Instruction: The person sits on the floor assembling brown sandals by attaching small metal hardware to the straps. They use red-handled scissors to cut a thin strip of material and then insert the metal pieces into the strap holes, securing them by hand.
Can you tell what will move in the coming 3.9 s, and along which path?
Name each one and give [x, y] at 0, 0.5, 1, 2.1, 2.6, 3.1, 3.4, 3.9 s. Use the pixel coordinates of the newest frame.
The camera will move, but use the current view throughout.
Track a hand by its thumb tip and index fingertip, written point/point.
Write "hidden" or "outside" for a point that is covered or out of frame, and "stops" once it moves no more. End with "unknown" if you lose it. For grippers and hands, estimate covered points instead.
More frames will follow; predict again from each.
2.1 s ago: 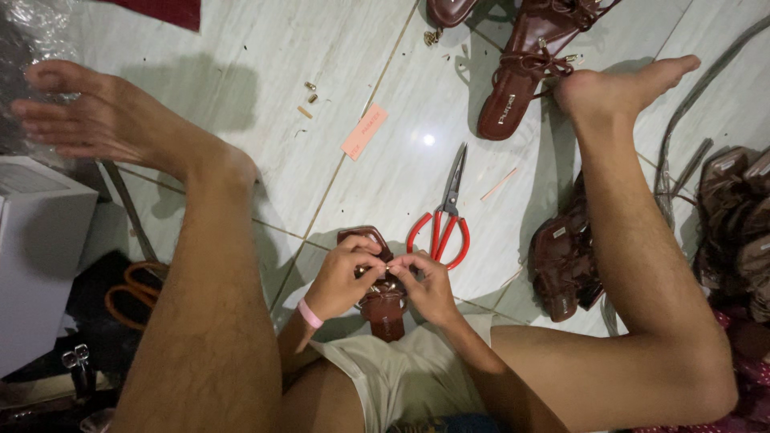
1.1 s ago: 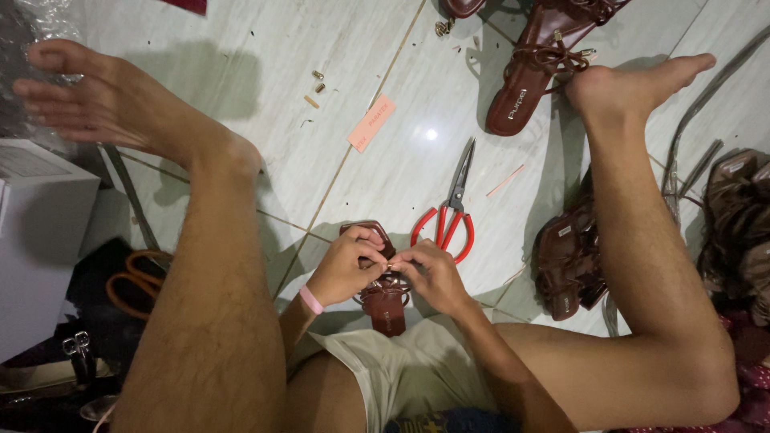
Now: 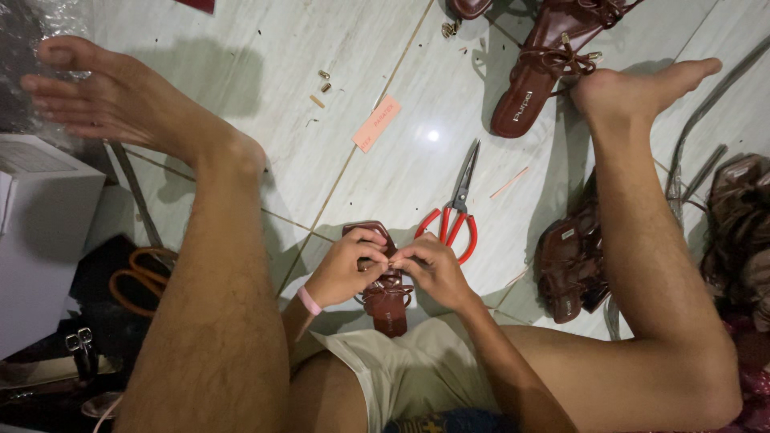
left hand: [384, 268]/[386, 263] [384, 268]/[383, 263] [376, 266]/[378, 261] [370, 258]/[369, 256] [369, 259]/[366, 254] [374, 260]/[374, 257] [375, 260]/[376, 259] [382, 262]/[380, 256]
right hand: [395, 265]/[395, 257] [396, 266]/[395, 261] [392, 263]/[390, 256] [387, 262]/[384, 254] [386, 255]/[383, 241] [389, 257]/[391, 247] [391, 259]/[393, 250] [396, 257]/[395, 253]

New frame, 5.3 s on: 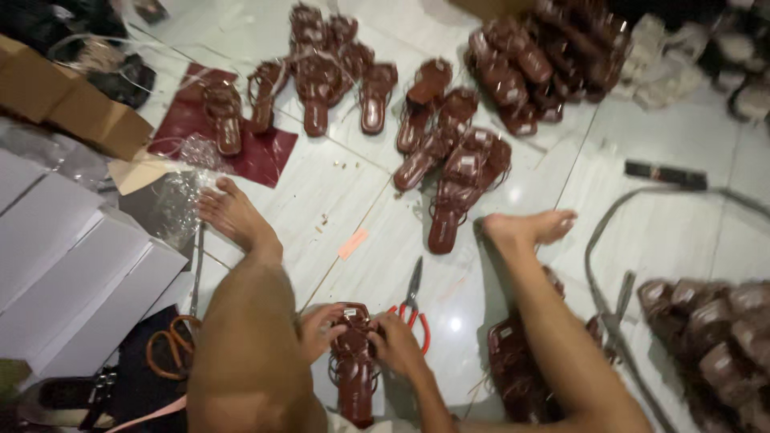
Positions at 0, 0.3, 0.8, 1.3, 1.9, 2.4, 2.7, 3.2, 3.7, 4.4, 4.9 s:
brown strappy sandal: [354, 361] [372, 317] [392, 308] [404, 243] [365, 311] [380, 175] [400, 173] stops
brown strappy sandal: [515, 364] hidden hidden hidden hidden hidden hidden [516, 294] [573, 390] [359, 332] [322, 356]
red-handled scissors: [410, 307] [410, 307] [410, 307] [410, 307] [410, 307] [410, 307] [410, 307] [410, 307] [410, 307] [440, 321] [448, 329]
thin pale pink strip: [447, 323] [447, 323] [447, 323] [447, 323] [447, 323] [447, 323] [447, 323] [447, 323] [447, 323] [447, 323] [465, 306]
left hand: [340, 327]/[341, 307] [306, 231]/[285, 213] [261, 145]/[232, 160] [164, 124]/[203, 105] [173, 132]/[205, 132] [162, 105]/[189, 107] [225, 143]/[245, 121] [351, 333]/[347, 321] [381, 348]/[379, 335] [367, 342]/[345, 305] [319, 363]/[293, 339]
right hand: [370, 337]/[374, 328] [398, 300]/[399, 293] [541, 242]/[547, 250] [425, 224]/[428, 218] [392, 289]/[393, 280] [399, 147]/[401, 143] [424, 217]/[428, 204] [520, 328]/[540, 313] outside/[589, 427] [417, 349]/[421, 342] [466, 317]/[483, 307]

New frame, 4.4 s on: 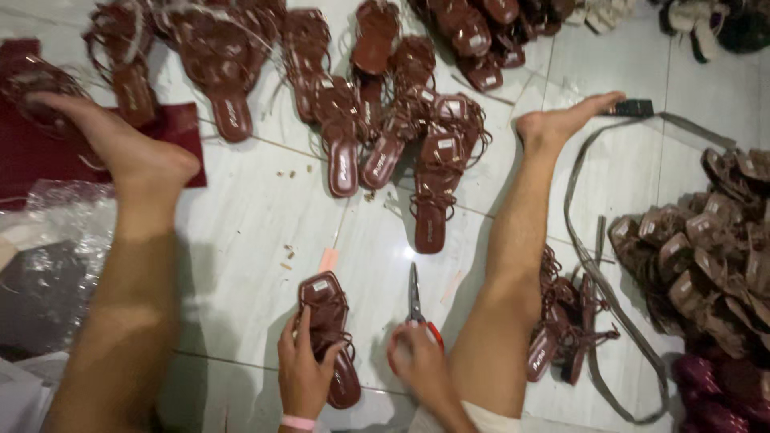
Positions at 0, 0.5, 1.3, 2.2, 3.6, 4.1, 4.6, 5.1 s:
brown strappy sandal: [327, 337] [293, 362] stops
red-handled scissors: [416, 320] [426, 321] [426, 321] [426, 321] [415, 327] [396, 373] [415, 339] [406, 330]
thin pale pink strip: [452, 290] [443, 283] [375, 340] [378, 340] [353, 341] [359, 340] [374, 356] [379, 357]
left hand: [337, 346]/[305, 310] [288, 372]/[254, 351] [377, 363]/[373, 347] [374, 362]/[373, 355] [358, 348]/[363, 349] [361, 351]/[366, 350] [370, 372]/[367, 370] [373, 373]/[376, 371]
right hand: [395, 343]/[398, 334] [445, 294]/[463, 280] [379, 337]/[375, 334] [382, 332]/[382, 332] [419, 355]/[428, 333] [391, 393]/[399, 392] [394, 355]/[402, 364] [384, 349]/[401, 349]

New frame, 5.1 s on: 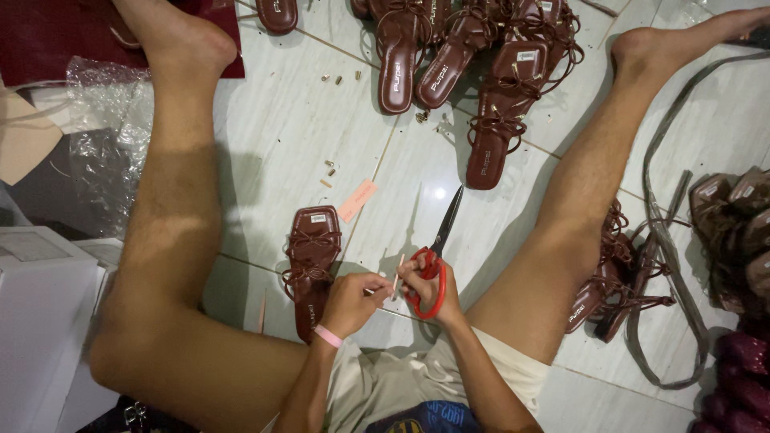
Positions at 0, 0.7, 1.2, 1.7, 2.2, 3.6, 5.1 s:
red-handled scissors: [433, 256] [423, 285] [401, 310] [401, 311] [401, 311] [399, 311] [398, 331]
thin pale pink strip: [397, 277] [380, 264] [374, 249] [373, 250] [373, 251] [376, 258] [370, 284]
left hand: [388, 290]/[390, 288] [380, 274]/[384, 276] [378, 267]/[381, 266] [377, 267]/[381, 267] [377, 270]/[382, 271] [375, 277]/[377, 264] [380, 302]/[380, 292]
right hand: [402, 268]/[420, 271] [421, 288]/[404, 304] [403, 314]/[389, 319] [402, 317]/[393, 322] [399, 322]/[395, 321] [413, 329]/[390, 331] [421, 360]/[389, 351]

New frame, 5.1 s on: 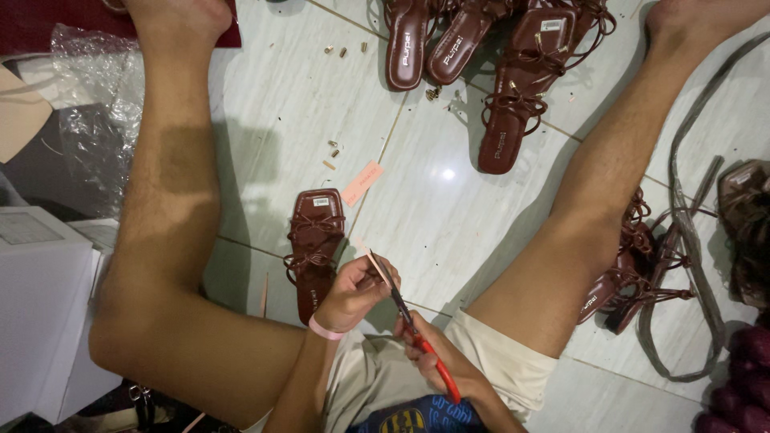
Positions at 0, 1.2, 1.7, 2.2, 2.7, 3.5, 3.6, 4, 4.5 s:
right hand: [430, 349]/[396, 335] [410, 350]/[404, 343] [437, 351]/[395, 341] [418, 344]/[396, 339] [433, 357]/[402, 346] [415, 346]/[406, 349] [414, 346]/[405, 349] [405, 341]/[404, 349] [402, 339]/[401, 352]

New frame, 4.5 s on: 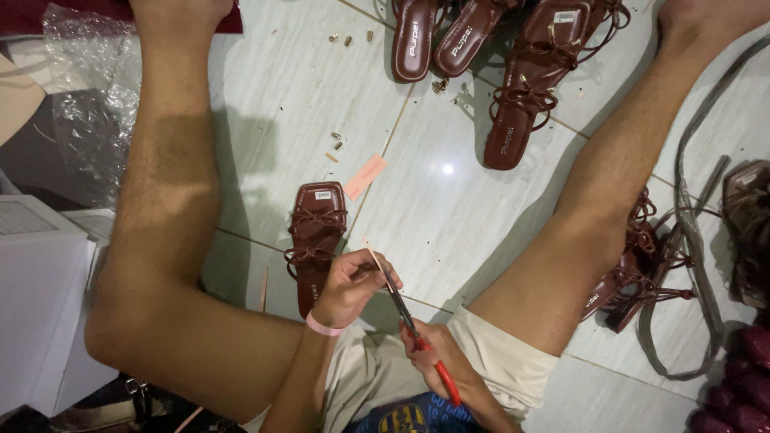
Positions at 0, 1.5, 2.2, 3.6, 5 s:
right hand: [406, 333]/[404, 346] [409, 337]/[416, 351] stops

